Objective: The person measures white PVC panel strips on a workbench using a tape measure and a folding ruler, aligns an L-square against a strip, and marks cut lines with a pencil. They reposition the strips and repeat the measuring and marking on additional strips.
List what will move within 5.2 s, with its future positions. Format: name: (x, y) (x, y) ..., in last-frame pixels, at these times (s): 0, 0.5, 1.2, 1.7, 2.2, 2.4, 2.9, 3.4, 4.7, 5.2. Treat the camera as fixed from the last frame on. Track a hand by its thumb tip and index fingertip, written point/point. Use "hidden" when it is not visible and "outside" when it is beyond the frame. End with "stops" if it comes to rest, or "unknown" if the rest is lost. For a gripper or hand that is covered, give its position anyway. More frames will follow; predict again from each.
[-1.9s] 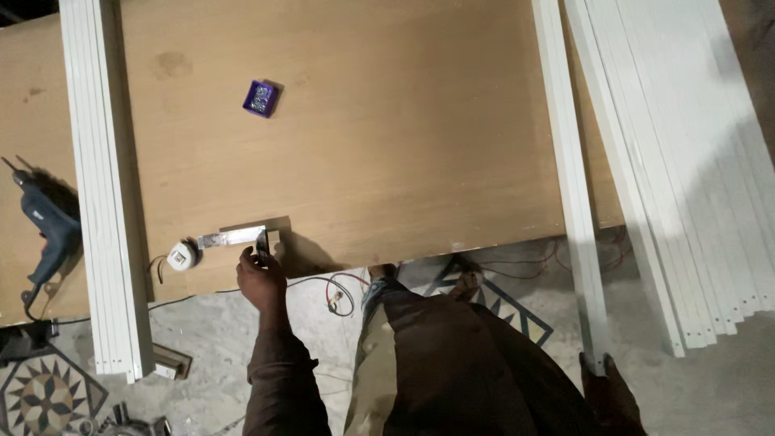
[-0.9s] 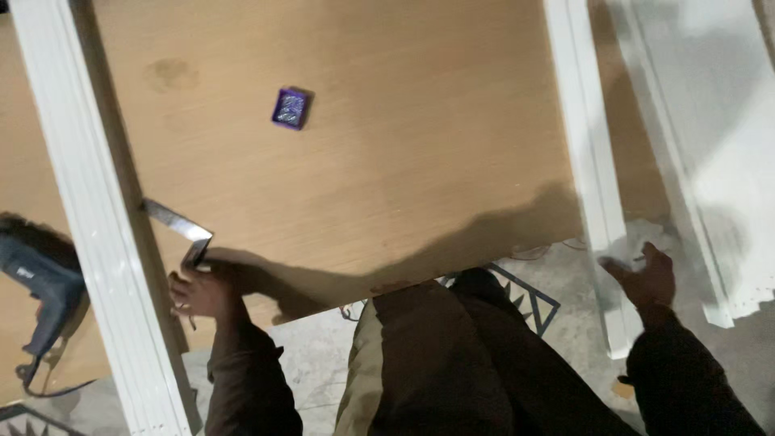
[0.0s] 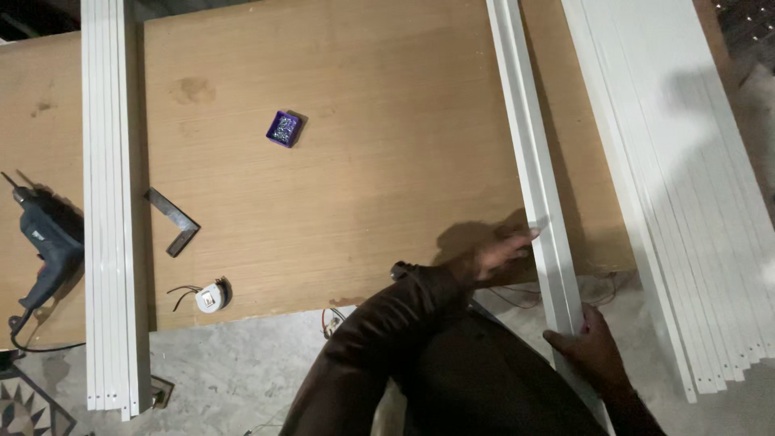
white tape measure: (211, 297) (211, 297) (211, 297) (211, 297) (211, 297) (211, 297) (211, 297) (240, 294) (376, 234) (384, 236)
white PVC strip: (535, 182) (499, 186) (369, 222) (393, 260) (407, 261) (409, 250) (412, 242) (404, 241) (417, 234) (420, 239)
white PVC strip: (550, 184) (513, 185) (370, 228) (395, 265) (408, 266) (411, 256) (414, 247) (406, 248) (419, 262) (428, 252)
left hand: (534, 229)/(541, 229) (527, 215)/(528, 217) (379, 226)/(386, 220) (358, 256)/(363, 252) (371, 253)/(379, 250) (367, 242)/(377, 238) (292, 269)/(287, 269) (257, 289)/(235, 286) (399, 262)/(389, 228) (396, 270)/(392, 232)
right hand: (544, 331)/(568, 309) (548, 340)/(553, 313) (553, 307)/(549, 272) (519, 257)/(533, 264) (494, 266)/(485, 249) (488, 246)/(478, 230) (469, 251)/(476, 223) (485, 244)/(481, 216) (495, 285)/(498, 254) (536, 246)/(534, 240)

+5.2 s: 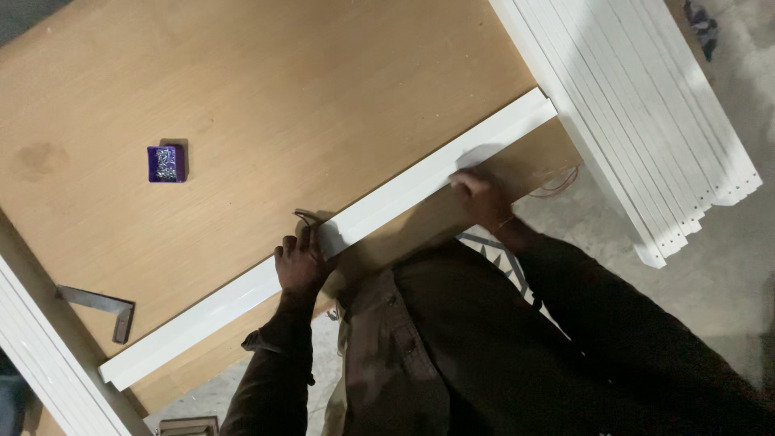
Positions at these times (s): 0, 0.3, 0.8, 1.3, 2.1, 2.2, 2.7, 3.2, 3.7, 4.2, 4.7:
white tape measure: (308, 233) (305, 224) (296, 233) (321, 208) (338, 188) (341, 189) (335, 209) (350, 213) (356, 211) stops
white PVC strip: (345, 219) (340, 218) (345, 217) (386, 200) (383, 190) (385, 192) (385, 193) (410, 177) stops
white PVC strip: (355, 231) (348, 232) (353, 230) (396, 211) (399, 210) (400, 209) (392, 208) (417, 193) stops
pink pencil: hidden (484, 144) hidden hidden hidden hidden hidden (598, 94) stops
left hand: (335, 258)/(313, 225) (334, 257)/(315, 220) (326, 259)/(311, 222) (356, 231)/(335, 201) (354, 220)/(358, 172) (357, 222)/(360, 169) (364, 231)/(349, 194) (367, 239)/(366, 202) (369, 235)/(373, 209) (374, 233)/(378, 208) (372, 231)/(379, 207)
right hand: (453, 182)/(450, 176) (474, 163)/(473, 119) (469, 181)/(447, 140) (496, 167)/(506, 161) (473, 156)/(471, 172) (474, 157)/(472, 173) (522, 175)/(515, 167) (571, 85)/(588, 66) (572, 86)/(587, 71) stops

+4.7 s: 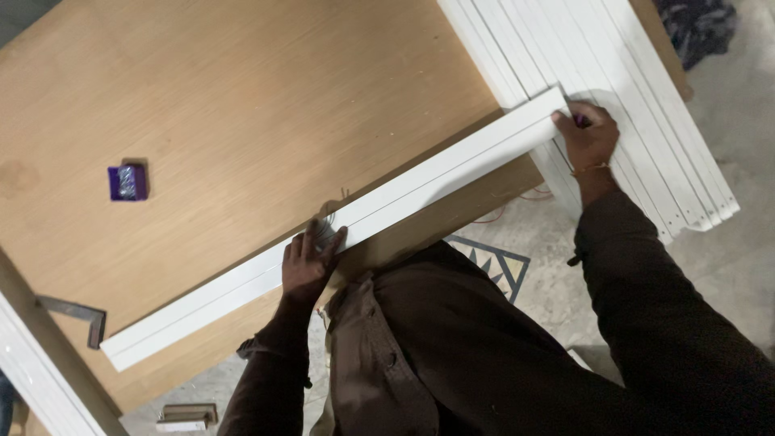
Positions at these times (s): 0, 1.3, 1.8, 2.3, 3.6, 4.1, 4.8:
white tape measure: (323, 234) (281, 228) (284, 321) (188, 363) (119, 345) (120, 342) (149, 326)
pink pencil: (578, 119) hidden hidden hidden (395, 211) (394, 214) (363, 217)
left hand: (337, 252)/(344, 228) (268, 207)/(278, 201) (293, 340)/(279, 304) (231, 328)/(231, 307) (162, 327)/(163, 320) (157, 324)/(154, 320) (161, 326)/(159, 326)

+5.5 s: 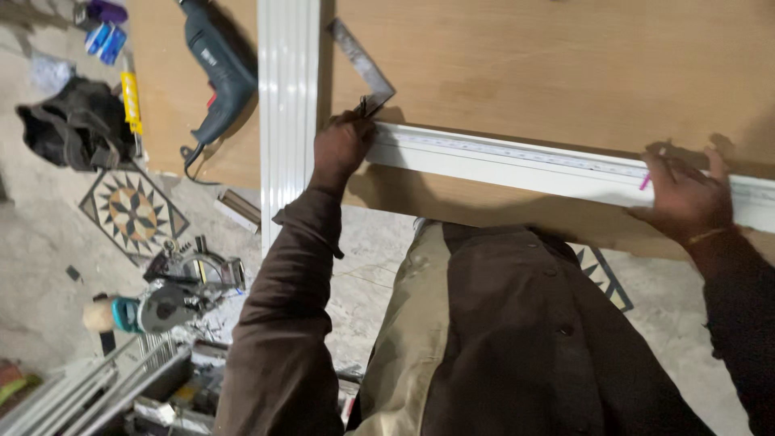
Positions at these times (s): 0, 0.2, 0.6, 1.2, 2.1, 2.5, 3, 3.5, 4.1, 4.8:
white tape measure: (362, 125) (355, 125) (357, 126) (356, 124) (348, 118) (435, 136) (456, 139) (450, 140) stops
pink pencil: (649, 176) (657, 171) (658, 173) (657, 172) (646, 173) (636, 172) (619, 168) (747, 172) (676, 182) (685, 181)
left hand: (376, 134)/(374, 127) (368, 132)/(365, 123) (366, 131)/(369, 119) (369, 131)/(369, 120) (359, 125)/(361, 106) (446, 146)/(449, 133) (466, 144)/(469, 133) (461, 144)/(463, 137) (456, 144)/(458, 136) (454, 145)/(456, 136)
right hand: (618, 208)/(649, 155) (625, 206)/(656, 158) (635, 211)/(654, 158) (630, 213)/(653, 154) (615, 213)/(638, 149) (609, 210)/(627, 146) (599, 207)/(616, 146) (730, 168)/(712, 165) (657, 182)/(655, 177) (670, 181)/(667, 174)

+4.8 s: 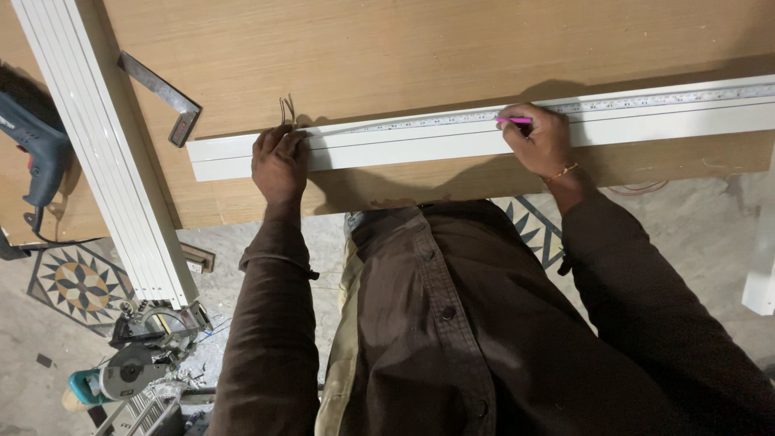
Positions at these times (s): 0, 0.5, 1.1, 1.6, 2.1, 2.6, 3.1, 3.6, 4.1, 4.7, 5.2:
pink pencil: (516, 120) (509, 122) (507, 123) (507, 122) (506, 124) (528, 110) (523, 108) (551, 117) (529, 120) stops
right hand: (504, 123)/(500, 117) (497, 123)/(494, 118) (496, 123)/(495, 118) (498, 123)/(495, 118) (496, 124)/(493, 122) (517, 107)/(506, 102) (515, 105)/(504, 97) (539, 111)/(526, 110) (520, 120)/(517, 115) stops

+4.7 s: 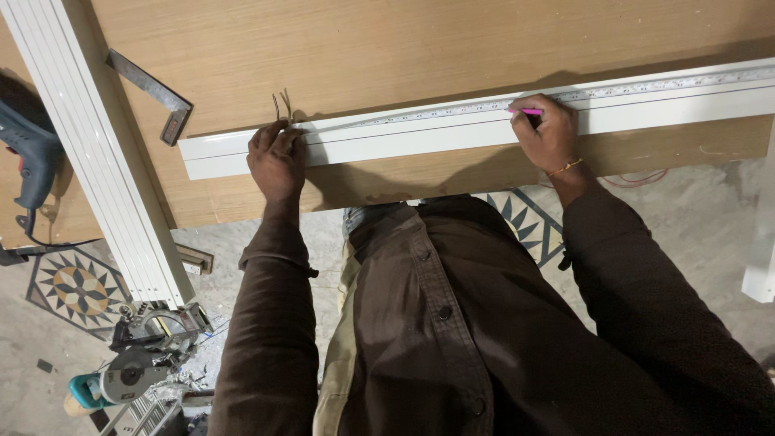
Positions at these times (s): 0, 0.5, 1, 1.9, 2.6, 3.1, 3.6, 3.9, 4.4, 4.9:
metal L-square: (161, 92) (161, 92) (161, 92) (161, 92) (161, 92) (161, 92) (161, 92) (161, 92) (162, 93) (319, 103)
white tape measure: (289, 136) (290, 135) (289, 135) (289, 137) (289, 136) (346, 221) (338, 140) (348, 64) (342, 84) (342, 84)
pink pencil: (528, 111) (527, 114) (486, 116) (475, 118) (490, 122) (522, 173) (561, 141) (519, 88) (528, 96) (508, 102)
left hand: (300, 140)/(300, 132) (302, 141)/(299, 133) (300, 140)/(299, 132) (301, 142)/(299, 134) (300, 141)/(296, 134) (366, 210)/(361, 206) (361, 145)/(346, 120) (357, 69)/(357, 29) (195, 102)/(174, 94) (321, 156)/(323, 141)
right hand: (516, 114)/(514, 108) (519, 114)/(514, 111) (476, 117)/(475, 112) (466, 121)/(465, 115) (478, 124)/(472, 121) (521, 174)/(505, 167) (534, 153)/(533, 135) (505, 156)/(505, 86) (523, 159)/(517, 99) (507, 159)/(496, 103)

